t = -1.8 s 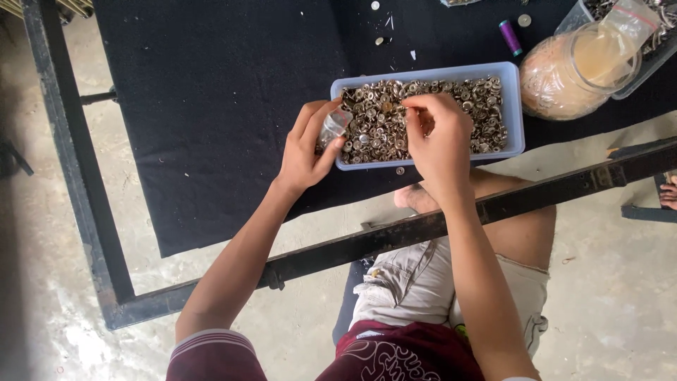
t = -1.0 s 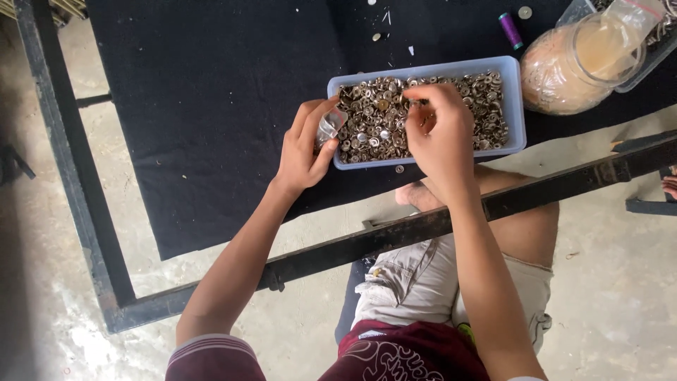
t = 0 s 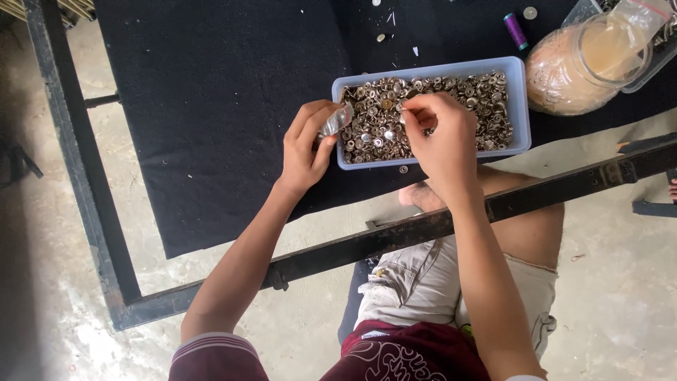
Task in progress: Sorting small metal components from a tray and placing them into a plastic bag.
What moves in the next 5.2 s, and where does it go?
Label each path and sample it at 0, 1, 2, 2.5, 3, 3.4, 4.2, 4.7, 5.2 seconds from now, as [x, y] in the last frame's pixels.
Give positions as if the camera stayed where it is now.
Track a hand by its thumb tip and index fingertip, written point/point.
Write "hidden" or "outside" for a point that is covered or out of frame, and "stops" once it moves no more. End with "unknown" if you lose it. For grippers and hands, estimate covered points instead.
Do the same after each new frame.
small clear zip bag of metal parts: [336, 121] [355, 110] [342, 124] stops
left hand: [333, 137]/[339, 106] [346, 129]/[330, 133] [347, 134]/[337, 115] [350, 141]/[333, 123] [349, 140]/[342, 124] [347, 136]/[343, 121] [345, 137]/[343, 131] [338, 131]/[341, 126] [345, 130]/[344, 120]
right hand: [406, 114]/[405, 106] [382, 110]/[382, 107] [367, 128]/[366, 119] [363, 137]/[362, 123] [358, 139]/[361, 131] [359, 139]/[358, 135] [354, 142]/[359, 136] [355, 140]/[355, 135] [357, 139]/[355, 130]

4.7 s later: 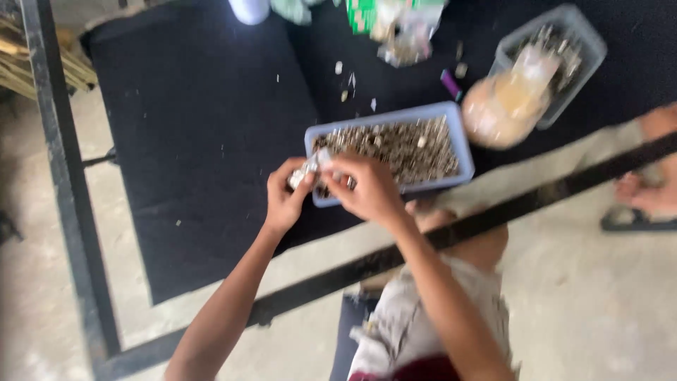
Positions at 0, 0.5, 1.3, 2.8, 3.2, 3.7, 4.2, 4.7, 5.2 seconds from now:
small clear zip bag of metal parts: [310, 168] [310, 168] [299, 153] [307, 163] [307, 163] [312, 168] stops
left hand: [311, 172]/[314, 168] [317, 171]/[316, 163] [308, 167]/[298, 156] [310, 170]/[307, 151] [308, 169]/[305, 152] [317, 177]/[310, 155] stops
right hand: [324, 177]/[324, 173] [326, 177]/[324, 169] [336, 160]/[340, 139] [361, 159]/[352, 154] [378, 182]/[380, 173] [375, 157]/[369, 151] [377, 162]/[369, 156] [388, 157]/[375, 150] [395, 151]/[385, 138]

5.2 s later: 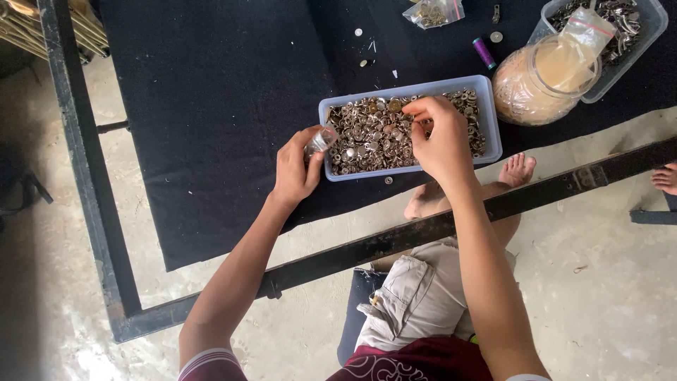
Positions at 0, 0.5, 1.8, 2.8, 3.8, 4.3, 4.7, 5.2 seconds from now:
small clear zip bag of metal parts: [320, 142] [320, 141] [322, 154] [327, 152] [330, 154] [324, 157] [320, 157] [308, 132]
left hand: [320, 151]/[318, 130] [330, 147]/[308, 125] [333, 159]/[320, 135] [313, 157]/[334, 134] [312, 157]/[334, 134] [325, 160]/[331, 139] [330, 163]/[324, 136] [309, 149]/[305, 132]
right hand: [415, 126]/[405, 110] [401, 129]/[402, 123] [410, 121]/[407, 111] [409, 132]/[397, 117] [401, 124]/[401, 115] [339, 152]/[338, 146] [336, 159]/[331, 156] [376, 125]/[383, 118]

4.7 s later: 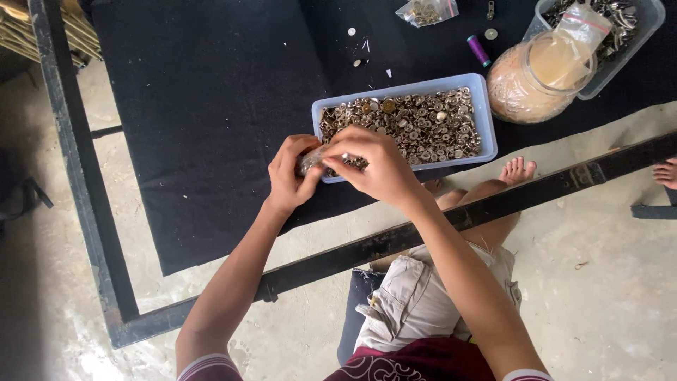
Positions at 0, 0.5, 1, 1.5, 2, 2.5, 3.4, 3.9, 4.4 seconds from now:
small clear zip bag of metal parts: [312, 160] [300, 135] [305, 142] [300, 140] [308, 144] stops
left hand: [322, 166]/[317, 139] [301, 151]/[297, 134] [316, 162]/[298, 132] [305, 151]/[297, 130] [317, 153]/[299, 128] [317, 152]/[303, 129] [315, 152]/[308, 126] [318, 156]/[313, 128] [319, 154]/[314, 129]
right hand: [328, 162]/[323, 159] [368, 127]/[375, 119] [373, 136]/[373, 118] [380, 128]/[374, 118] [385, 123]/[374, 114] [385, 124]/[374, 115] [390, 123]/[377, 111] [374, 128]/[371, 119] [380, 124]/[372, 109]

